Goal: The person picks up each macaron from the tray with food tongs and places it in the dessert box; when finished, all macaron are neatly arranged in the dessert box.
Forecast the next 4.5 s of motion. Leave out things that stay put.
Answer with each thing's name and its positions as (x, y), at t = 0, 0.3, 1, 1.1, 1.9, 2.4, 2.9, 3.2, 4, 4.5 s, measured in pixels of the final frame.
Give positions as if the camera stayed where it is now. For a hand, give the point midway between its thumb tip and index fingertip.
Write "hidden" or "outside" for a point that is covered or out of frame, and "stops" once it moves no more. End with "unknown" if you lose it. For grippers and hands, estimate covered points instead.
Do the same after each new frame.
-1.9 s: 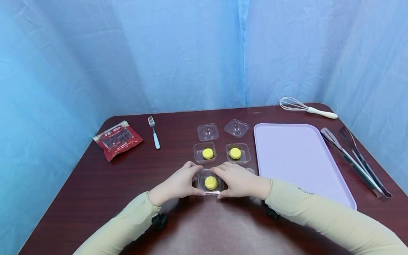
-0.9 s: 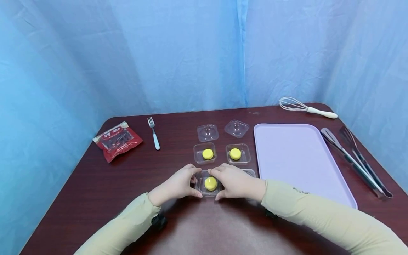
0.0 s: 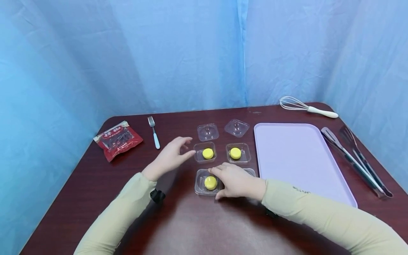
clear plastic dome lid: (208, 132) (208, 132) (208, 132) (208, 132) (208, 132) (205, 131) (200, 127) (198, 121) (205, 127) (208, 136)
left hand: (198, 146) (194, 136) (203, 132) (204, 132) (209, 138) (208, 136) (202, 125) (196, 118) (198, 124) (203, 133)
right hand: (215, 183) (215, 183) (215, 183) (215, 183) (215, 183) (215, 183) (215, 183) (215, 183) (216, 149) (217, 139)

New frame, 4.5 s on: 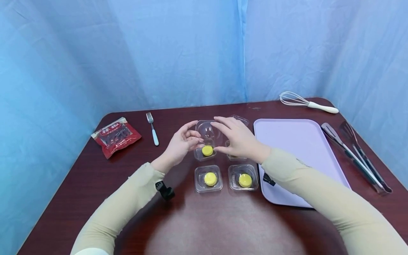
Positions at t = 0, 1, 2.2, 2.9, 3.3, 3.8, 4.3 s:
clear plastic dome lid: (207, 133) (206, 144) (206, 150) stops
left hand: (202, 129) (203, 143) (206, 150) stops
right hand: (216, 136) (211, 145) (212, 152) stops

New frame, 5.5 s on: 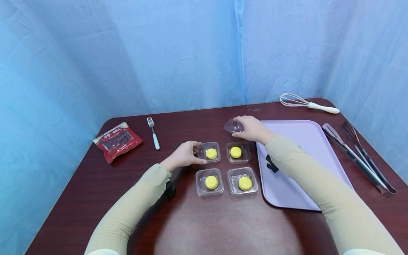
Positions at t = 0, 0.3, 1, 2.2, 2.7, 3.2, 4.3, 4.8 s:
clear plastic dome lid: (235, 126) (235, 126) (236, 126) (237, 127) (238, 121) (228, 117) (227, 134) (226, 137)
left hand: (208, 152) (207, 152) (208, 152) (206, 151) (205, 147) (211, 134) (226, 140) (229, 141)
right hand: (236, 128) (239, 127) (240, 131) (242, 128) (244, 121) (237, 113) (234, 125) (235, 128)

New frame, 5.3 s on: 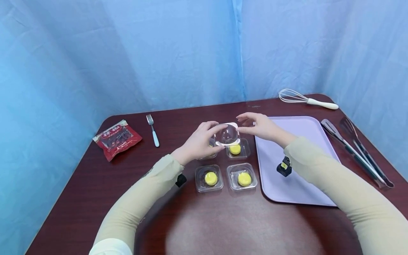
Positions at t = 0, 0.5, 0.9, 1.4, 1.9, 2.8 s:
clear plastic dome lid: (226, 134) (232, 133) (235, 141) (236, 146) (237, 148) hidden
left hand: (228, 137) (234, 134) (235, 140) (237, 145) (237, 148) unknown
right hand: (240, 124) (240, 134) (242, 140) (243, 146) (244, 149) unknown

